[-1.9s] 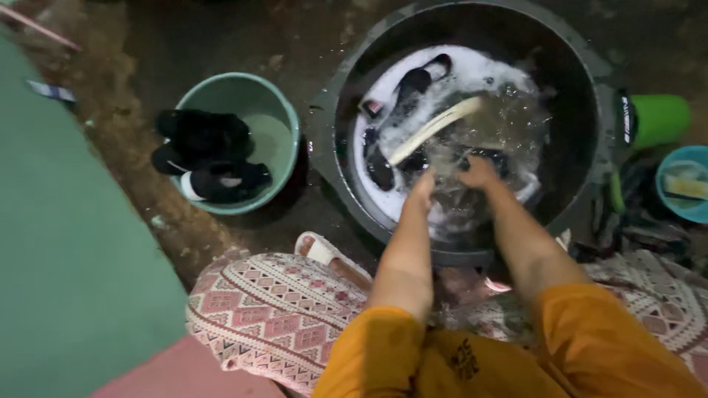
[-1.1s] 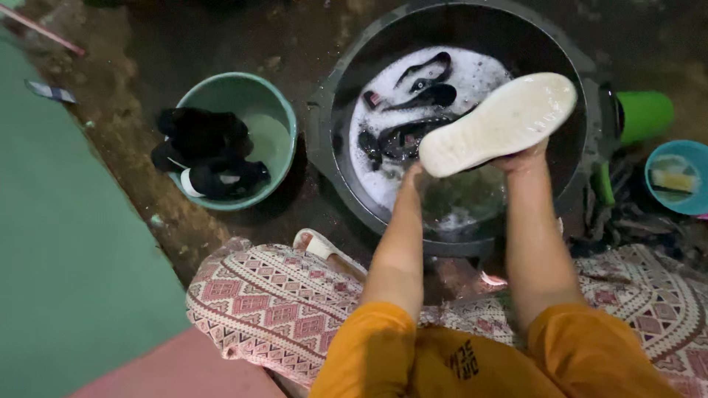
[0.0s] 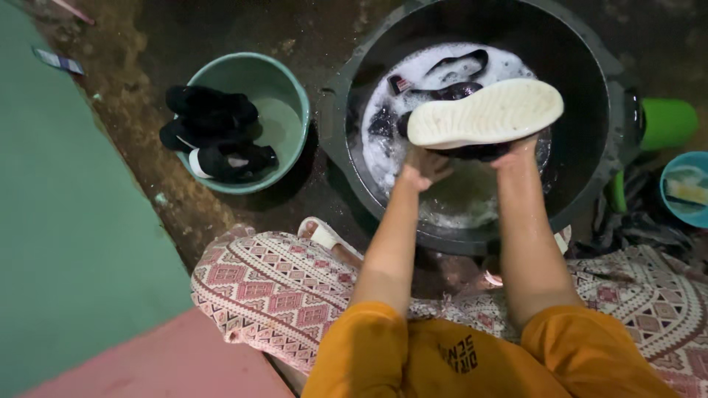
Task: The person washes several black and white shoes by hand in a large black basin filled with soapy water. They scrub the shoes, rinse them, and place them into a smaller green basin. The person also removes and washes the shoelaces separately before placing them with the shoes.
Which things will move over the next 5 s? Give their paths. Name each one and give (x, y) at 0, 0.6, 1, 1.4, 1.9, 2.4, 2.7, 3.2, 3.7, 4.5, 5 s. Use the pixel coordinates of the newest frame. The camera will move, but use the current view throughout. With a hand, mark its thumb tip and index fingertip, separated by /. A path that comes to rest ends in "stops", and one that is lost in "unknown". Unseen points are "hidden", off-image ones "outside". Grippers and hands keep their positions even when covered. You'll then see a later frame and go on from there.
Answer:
black sneaker with thick white sole: (485, 117) (480, 170) (453, 141) (466, 101) (500, 129) (502, 122) (498, 123) (496, 79) (490, 86) (218, 112) (251, 129)
left hand: (420, 136)/(436, 140) (414, 155)/(415, 158) (420, 132)/(430, 127) (471, 134)/(431, 71) (515, 173)/(502, 139) (454, 206)/(452, 166) (444, 188)/(434, 178) (461, 123)/(429, 68) (467, 130)/(436, 72) (183, 102)/(176, 116) (212, 110)/(215, 133)
right hand: (533, 101)/(496, 88) (453, 184)/(469, 167) (464, 125)/(464, 122) (496, 88)/(490, 87) (512, 98)/(533, 81) (488, 149)/(501, 116) (489, 130)/(487, 109) (519, 77)/(495, 83) (518, 66)/(483, 65) (373, 158)/(376, 146) (418, 149)/(422, 140)

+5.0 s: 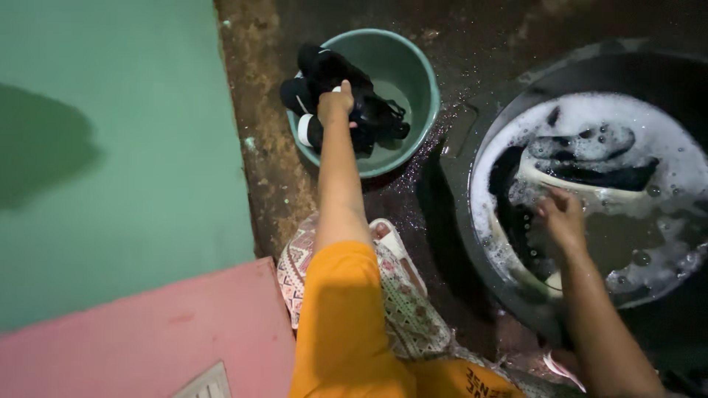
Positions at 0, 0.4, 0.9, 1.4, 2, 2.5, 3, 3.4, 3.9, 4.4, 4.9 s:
black canvas sneaker with white toe cap: (524, 243) (524, 243) (524, 243) (524, 243) (600, 244) outside stops
black insole: (503, 171) (503, 171) (503, 171) (503, 171) (503, 171) (503, 165) (521, 237) (598, 199) (653, 136) (649, 177) (605, 188)
black insole: (581, 144) (581, 144) (581, 144) (581, 144) (581, 144) (581, 144) hidden hidden hidden hidden (583, 186)
left hand: (346, 79)/(335, 102) (346, 81)/(330, 92) (341, 90)/(335, 92) (444, 97)/(441, 83) (503, 175)/(486, 185) (496, 154)/(484, 143) (520, 224)/(517, 222) (526, 224)/(516, 218) (563, 125)/(558, 109) (561, 190)/(553, 178) (544, 218)/(554, 198)
right hand: (542, 196)/(548, 187) (551, 199)/(560, 194) (549, 205)/(545, 212) (528, 207)/(552, 189) (558, 256)/(576, 208) (608, 193)/(634, 172) (533, 187)/(542, 181) (632, 171)/(628, 182) (498, 238)/(507, 225) (654, 181)/(650, 178) (621, 176)/(615, 175)

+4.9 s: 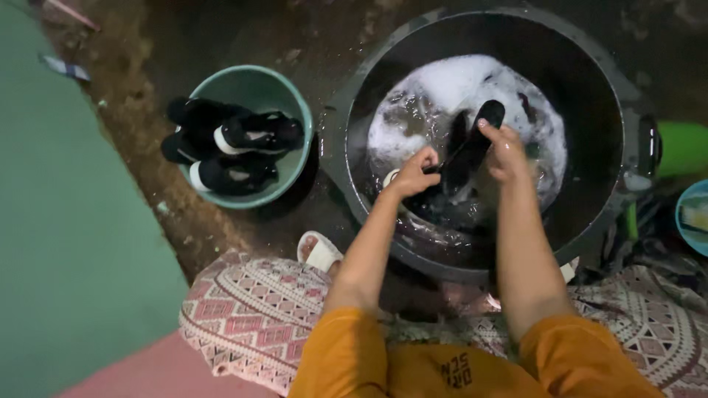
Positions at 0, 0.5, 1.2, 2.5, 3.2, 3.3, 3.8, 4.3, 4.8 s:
black insole: (478, 138) (493, 134) (443, 146) (448, 97) (408, 68) (372, 46) (252, 103) (275, 176) hidden
black insole: (454, 144) (448, 119) (429, 154) (445, 104) (410, 84) (337, 65) (230, 100) (278, 184) hidden
left hand: (440, 181)/(443, 161) (428, 148)/(424, 144) (432, 177)/(433, 180) (411, 132)/(403, 120) (292, 94)/(281, 73) (273, 87)/(269, 90) (216, 87)/(244, 101) (175, 107)/(190, 108) (273, 110)/(273, 109)
right hand: (481, 124)/(479, 125) (511, 116)/(521, 112) (435, 174)/(450, 175) (479, 122)/(480, 108) (455, 82)/(451, 65) (394, 73)/(401, 51) (281, 141)/(284, 113) (282, 169)/(281, 170) (373, 121)/(365, 110)

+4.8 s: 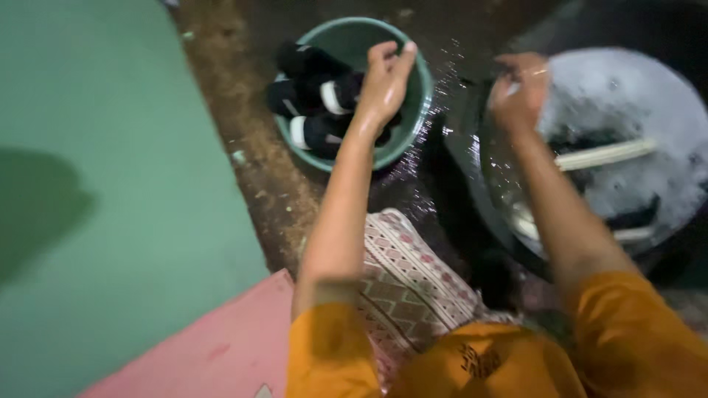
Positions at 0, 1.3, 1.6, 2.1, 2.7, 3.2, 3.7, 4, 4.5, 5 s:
black canvas sneaker with white toe cap: (600, 153) (651, 109) (647, 112) (612, 134) outside stops
black canvas sneaker with white toe cap: (622, 223) (622, 223) (622, 223) (622, 223) (622, 223) (622, 223) (564, 195) (577, 176) (653, 110) (644, 86)
white shoelace: hidden (573, 51) (491, 109) (473, 148) (505, 155) (493, 132) (519, 137) hidden hidden hidden
left hand: (408, 48)/(391, 46) (571, 108)/(548, 95) (455, 81)/(462, 83) (512, 140)/(470, 130) (503, 171)/(489, 149) (500, 135)/(489, 130) (509, 143)/(477, 137) (481, 121)/(467, 127) (519, 121)/(542, 119) (570, 129)/(531, 106)
right hand: (505, 77)/(502, 62) (666, 60)/(655, 46) (632, 75)/(641, 56) (561, 153)/(562, 126) outside (559, 137)/(570, 125) (533, 190)/(542, 164) (556, 162)/(570, 151) (643, 91)/(645, 83) (634, 87)/(626, 90)

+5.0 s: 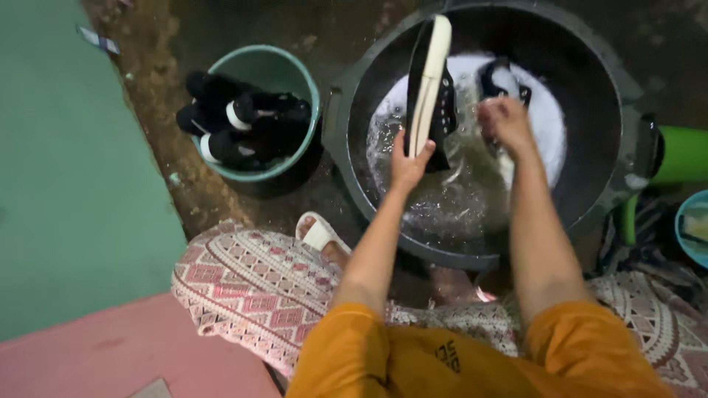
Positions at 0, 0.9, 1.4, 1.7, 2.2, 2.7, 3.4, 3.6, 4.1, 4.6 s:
black canvas sneaker with white toe cap: (429, 94) (454, 128) (439, 91) (468, 116) (441, 132) (418, 123) (417, 137) (421, 131) (436, 136) (435, 136)
left hand: (433, 140)/(408, 125) (421, 142)/(416, 162) (391, 131)/(414, 149) (425, 139)/(442, 170) (406, 166)/(427, 177) (403, 163)/(427, 168) (407, 162)/(424, 163) (410, 165)/(428, 169) (412, 162)/(433, 177) (418, 153)/(443, 166)
right hand: (484, 104)/(481, 107) (450, 160)/(460, 140) (464, 98)/(472, 69) (518, 89)/(541, 61) (434, 153)/(440, 144) (430, 139)/(435, 135) (425, 172)/(425, 162) (432, 144)/(437, 138) (431, 159)/(436, 153) (438, 168)/(437, 165)

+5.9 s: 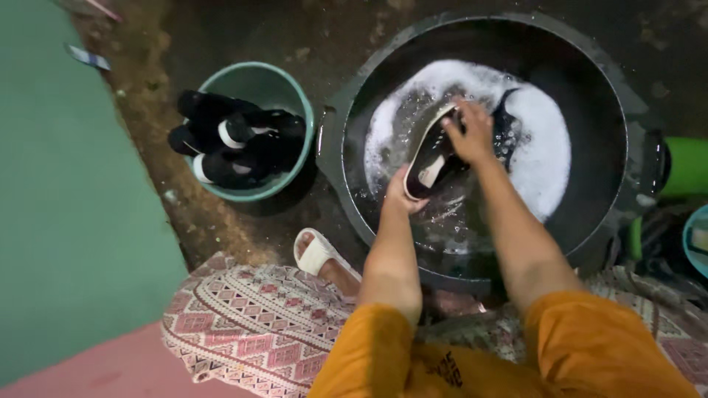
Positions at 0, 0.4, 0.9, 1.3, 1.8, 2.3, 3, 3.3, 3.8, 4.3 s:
black canvas sneaker with white toe cap: (437, 153) (433, 151) (433, 105) (452, 83) (437, 112) (440, 164) (427, 112) (424, 83) (428, 93) (432, 175)
left hand: (405, 162)/(420, 172) (405, 173)/(419, 185) (388, 140)/(411, 138) (400, 139)/(380, 114) (402, 143)/(399, 154) (432, 199)/(421, 174) (396, 165)/(383, 143) (388, 145)/(362, 133) (397, 149)/(358, 143) (412, 187)/(408, 197)
right hand: (448, 129)/(456, 105) (440, 162)/(438, 136) (487, 75)/(477, 63) (531, 65)/(514, 39) (450, 95)/(468, 88) (431, 176)/(429, 151) (442, 104)/(450, 103) (480, 92)/(471, 96) (485, 81)/(470, 80) (437, 166)/(433, 134)

